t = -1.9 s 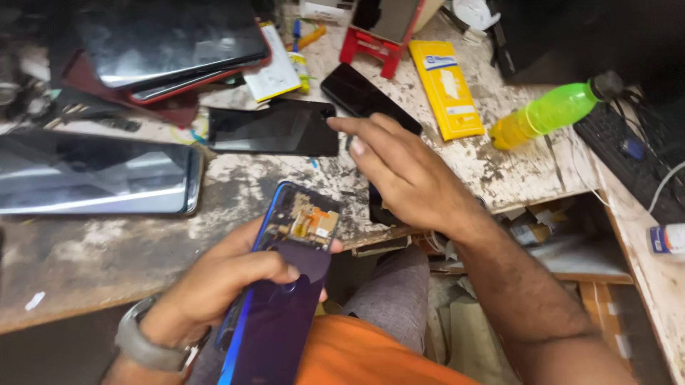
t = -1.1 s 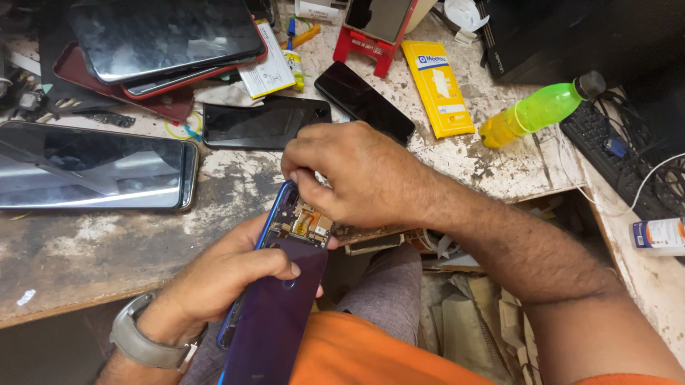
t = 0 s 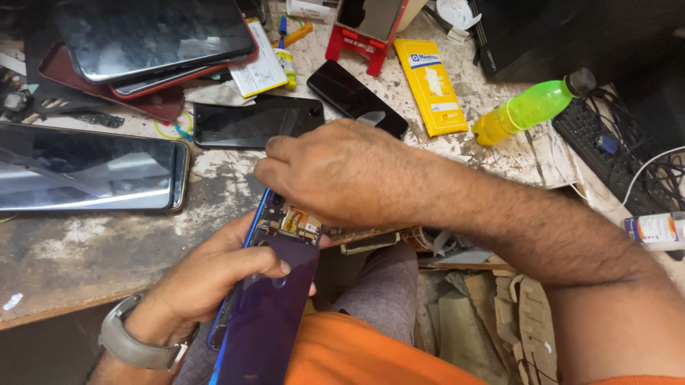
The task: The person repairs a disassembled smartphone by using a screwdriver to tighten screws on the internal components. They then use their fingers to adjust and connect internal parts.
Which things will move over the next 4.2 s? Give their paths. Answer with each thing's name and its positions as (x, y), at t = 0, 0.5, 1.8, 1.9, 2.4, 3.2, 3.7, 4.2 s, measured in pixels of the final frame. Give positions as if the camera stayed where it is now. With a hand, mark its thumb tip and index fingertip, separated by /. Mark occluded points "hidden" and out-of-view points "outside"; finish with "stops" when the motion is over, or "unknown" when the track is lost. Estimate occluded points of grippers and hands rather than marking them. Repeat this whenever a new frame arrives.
left hand: (276, 267)/(315, 232) (270, 265)/(308, 224) (261, 268)/(301, 219) (256, 270)/(297, 222) (259, 271)/(300, 218) (264, 271)/(304, 222) (274, 264)/(309, 222) (278, 263)/(308, 228)
right hand: (301, 214)/(285, 177) (316, 166)/(306, 158) (329, 168)/(321, 140) (328, 163)/(328, 137) (344, 173)/(332, 152) (319, 166)/(305, 145) (307, 179)/(297, 167) (299, 182)/(294, 173)

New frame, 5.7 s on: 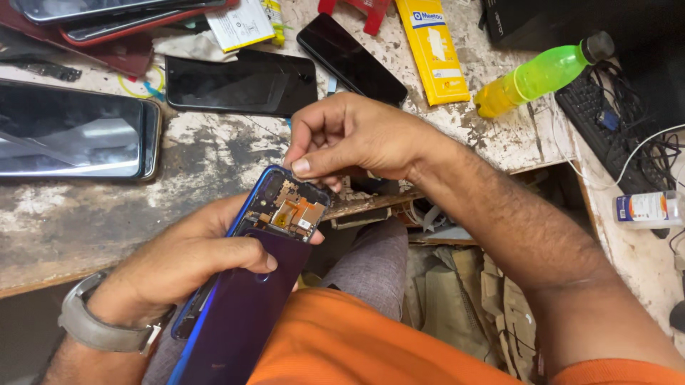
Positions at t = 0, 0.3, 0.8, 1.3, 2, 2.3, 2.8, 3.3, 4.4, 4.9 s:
blue-purple smartphone with loose back cover: (254, 274) (252, 269) (251, 271) (251, 267) (250, 264) (251, 262) (241, 259) (248, 257) (250, 258) (243, 259)
small thin metal pry tool: hidden hidden (298, 169) (301, 167) (306, 163) (308, 162) (311, 160) (330, 170) hidden hidden
left hand: (259, 260)/(306, 210) (263, 251)/(306, 199) (262, 258)/(305, 220) (256, 254)/(298, 212) (257, 254)/(302, 211) (260, 253)/(308, 206) (245, 252)/(292, 213) (261, 245)/(297, 208) (262, 247)/(297, 212) (247, 252)/(291, 203)
right hand: (297, 168)/(295, 165) (304, 168)/(297, 156) (304, 172)/(299, 167) (310, 170)/(304, 158) (306, 166)/(303, 164) (310, 164)/(304, 163) (315, 159)/(306, 155) (310, 174)/(307, 161) (323, 165)/(324, 164) (375, 128)/(382, 135)

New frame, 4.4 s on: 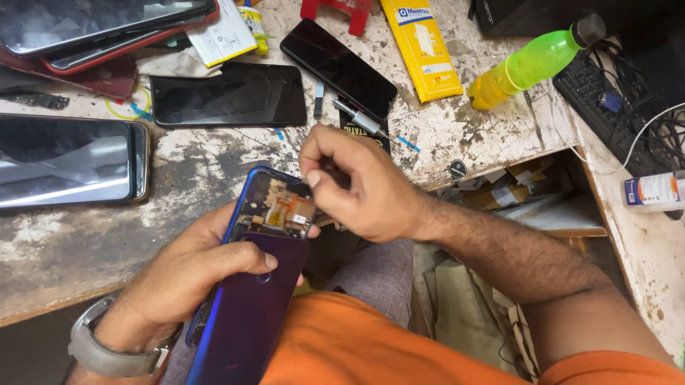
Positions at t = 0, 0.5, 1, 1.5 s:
left hand: (263, 262)/(298, 223) (248, 269)/(291, 216) stops
right hand: (318, 177)/(320, 175) (369, 135)/(377, 141) (336, 121)/(335, 132) (395, 141)/(325, 141)

